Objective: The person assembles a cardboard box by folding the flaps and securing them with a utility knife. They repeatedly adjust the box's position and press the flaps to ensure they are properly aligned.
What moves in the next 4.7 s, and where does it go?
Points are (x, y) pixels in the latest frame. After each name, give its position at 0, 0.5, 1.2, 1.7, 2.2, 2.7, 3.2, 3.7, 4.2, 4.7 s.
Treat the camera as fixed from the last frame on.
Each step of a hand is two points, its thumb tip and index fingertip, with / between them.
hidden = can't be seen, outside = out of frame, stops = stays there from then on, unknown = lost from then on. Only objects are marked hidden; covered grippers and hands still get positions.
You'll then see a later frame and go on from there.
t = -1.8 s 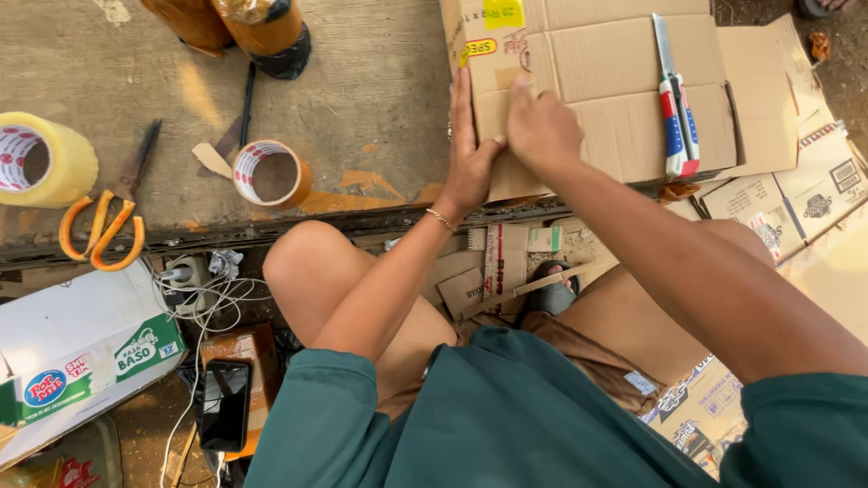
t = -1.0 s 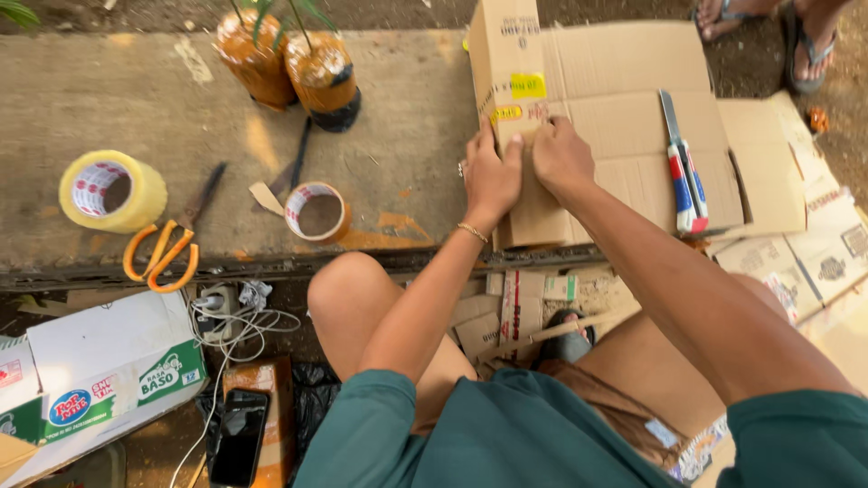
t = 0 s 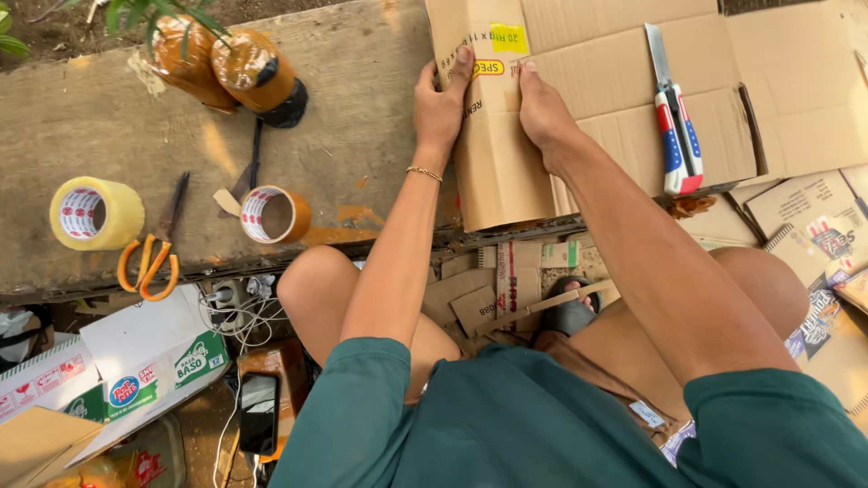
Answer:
creased brown cardboard sheet: (583, 88) (590, 77) (591, 52) (567, 78) (572, 78) (576, 40) (574, 23) (580, 50) (576, 43) (586, 78)
left hand: (466, 51)/(455, 55) (503, 42)/(464, 4) (530, 30)/outside outside outside outside outside outside outside (560, 21)/outside
right hand: (528, 60)/(495, 82) (557, 51)/(527, 64) (595, 90)/(598, 53) outside outside outside outside outside outside outside

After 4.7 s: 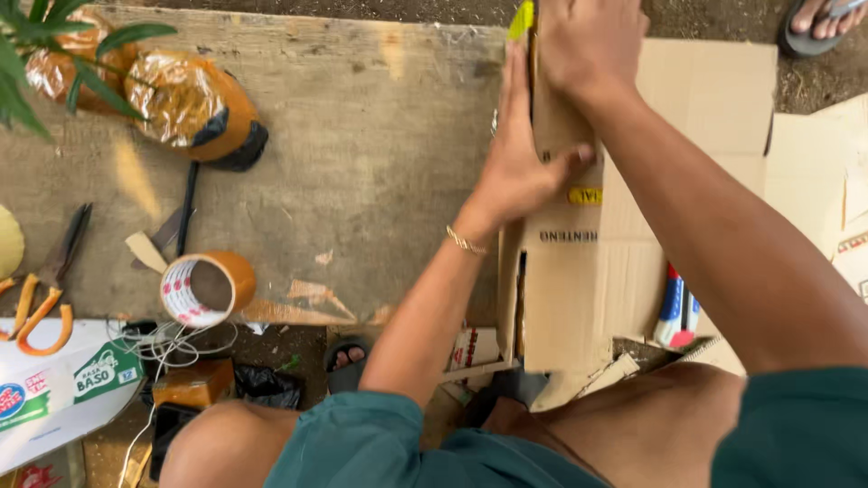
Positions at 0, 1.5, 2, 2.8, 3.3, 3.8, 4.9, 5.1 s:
creased brown cardboard sheet: (604, 203) (608, 203) (603, 211) (579, 160) (580, 174) (565, 174) (612, 220) (608, 213)
left hand: (595, 147)/(512, 40) (480, 214)/(468, 152) (441, 247)/(470, 168) (562, 81)/(479, 14) (558, 95)/(486, 31) (535, 80)/(477, 15) (465, 203)/(467, 137) (457, 220)/(469, 158)
right hand: outside (520, 173)/(577, 143) (498, 191)/(571, 163) outside outside outside (564, 200)/(555, 135) (583, 234)/(563, 166)

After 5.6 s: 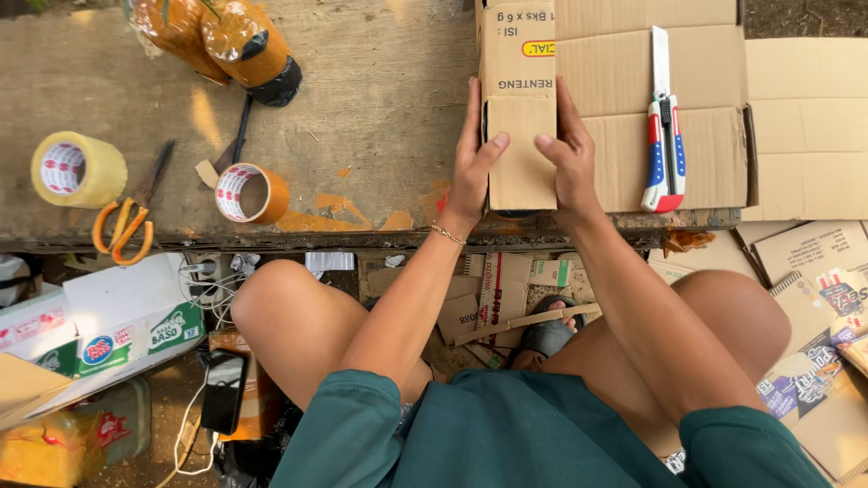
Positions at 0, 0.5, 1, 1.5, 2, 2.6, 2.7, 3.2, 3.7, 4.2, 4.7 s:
creased brown cardboard sheet: (590, 95) (584, 88) (587, 94) (580, 95) (544, 116) (567, 120) (567, 126) (565, 120) (564, 114) (552, 141) (564, 112)
flag-patterned utility knife: (663, 136) (663, 136) (663, 136) (663, 136) (663, 136) (663, 136) (663, 136) (663, 136) (617, 68) (547, 9) (576, 5)
left hand: (493, 138)/(473, 82) (487, 114)/(480, 81) (507, 111)/(481, 72) (496, 91)/(482, 71) outside outside outside (499, 23)/(430, 16) (514, 34)/outside (515, 41)/outside (515, 39)/outside
right hand: (543, 142)/(554, 82) (512, 155)/(530, 88) (504, 160)/(528, 100) (508, 117)/(525, 85) outside outside outside (602, 86)/(641, 55) (609, 115)/(626, 90) (544, 49)/(541, 28) (553, 0)/(554, 5)

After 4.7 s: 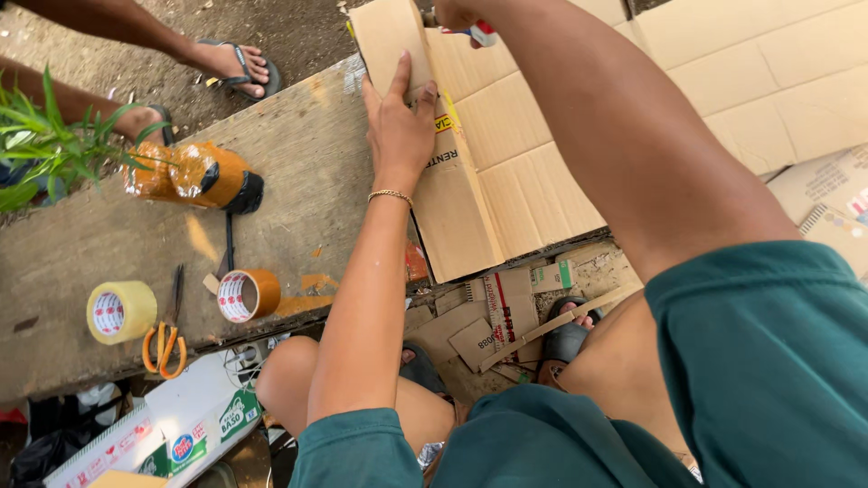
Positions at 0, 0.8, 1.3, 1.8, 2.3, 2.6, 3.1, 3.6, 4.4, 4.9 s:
creased brown cardboard sheet: (502, 129) (509, 124) (510, 126) (497, 128) (509, 135) (518, 148) (506, 159) (500, 148) (522, 116) (526, 125)
flag-patterned utility knife: (477, 33) (489, 67) (452, 37) (441, 37) (472, 70) (502, 131) (467, 58) (442, 48) (518, 207) (556, 354)
left hand: (430, 83)/(403, 49) (434, 75)/(405, 41) (426, 73)/(401, 39) (428, 80)/(400, 47) (434, 73)/(407, 42) (438, 65)/(418, 58) (422, 70)/(409, 35) (420, 73)/(409, 42) (428, 62)/(409, 67) (424, 63)/(411, 67)
right hand: (460, 32)/(464, 35) (475, 60)/(459, 48) (483, 66)/(473, 54) (475, 66)/(462, 54) (484, 76)/(467, 69) (506, 135)/(492, 127) (490, 88)/(482, 67) (465, 73)/(467, 63) (537, 215)/(521, 198) (585, 374)/(555, 347)

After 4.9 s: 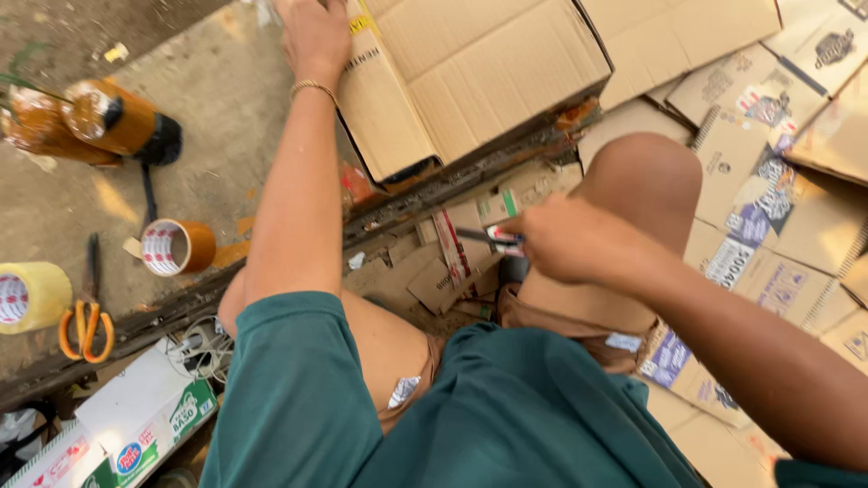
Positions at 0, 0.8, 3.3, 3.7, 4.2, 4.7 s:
creased brown cardboard sheet: (448, 54) (447, 32) outside outside (479, 6) outside
flag-patterned utility knife: (499, 240) outside (532, 19) stops
left hand: outside/(325, 1) outside outside (412, 16)/(372, 8) (417, 28)/(383, 16) (346, 56)/(350, 10)
right hand: (528, 253)/(498, 241) (509, 49)/(512, 5) (431, 49)/(437, 7) (438, 37)/outside (446, 46)/(440, 6) (468, 7)/(430, 0)

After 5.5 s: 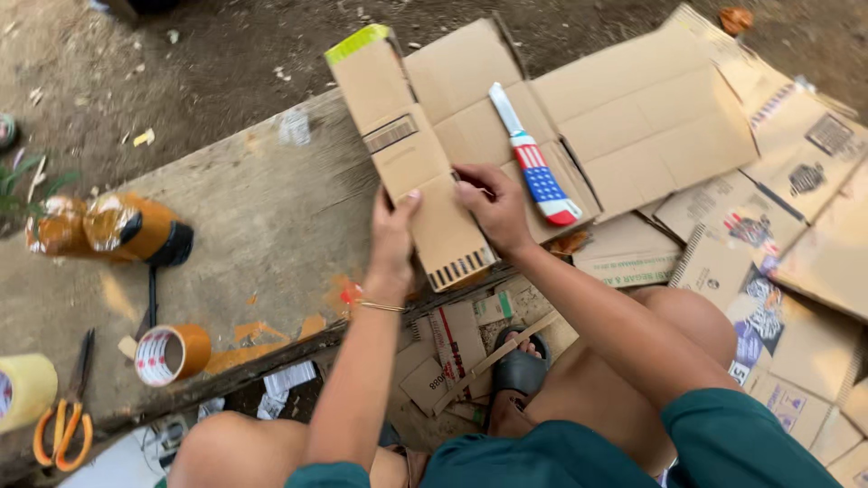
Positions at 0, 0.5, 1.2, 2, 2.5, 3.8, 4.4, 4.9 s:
creased brown cardboard sheet: (475, 142) (478, 141) (490, 157) (492, 144) (481, 146) (436, 159) (404, 176) (412, 172)
flag-patterned utility knife: (533, 163) (533, 163) (533, 163) (533, 163) (533, 163) (398, 213) (465, 185) (465, 185)
left hand: (413, 186)/(402, 171) (412, 150)/(414, 154) (412, 145)/(418, 145) (402, 142)/(412, 146) (377, 150)/(389, 155) (303, 204)/(297, 201) (274, 233)/(277, 201) (274, 228)/(292, 187)
right hand: (464, 184)/(458, 169) (461, 208)/(452, 156) (653, 172)/(649, 190) (671, 167)/(650, 168) (705, 177)/(682, 173) (423, 228)/(424, 191) (377, 192)/(375, 171) (374, 198)/(349, 175)

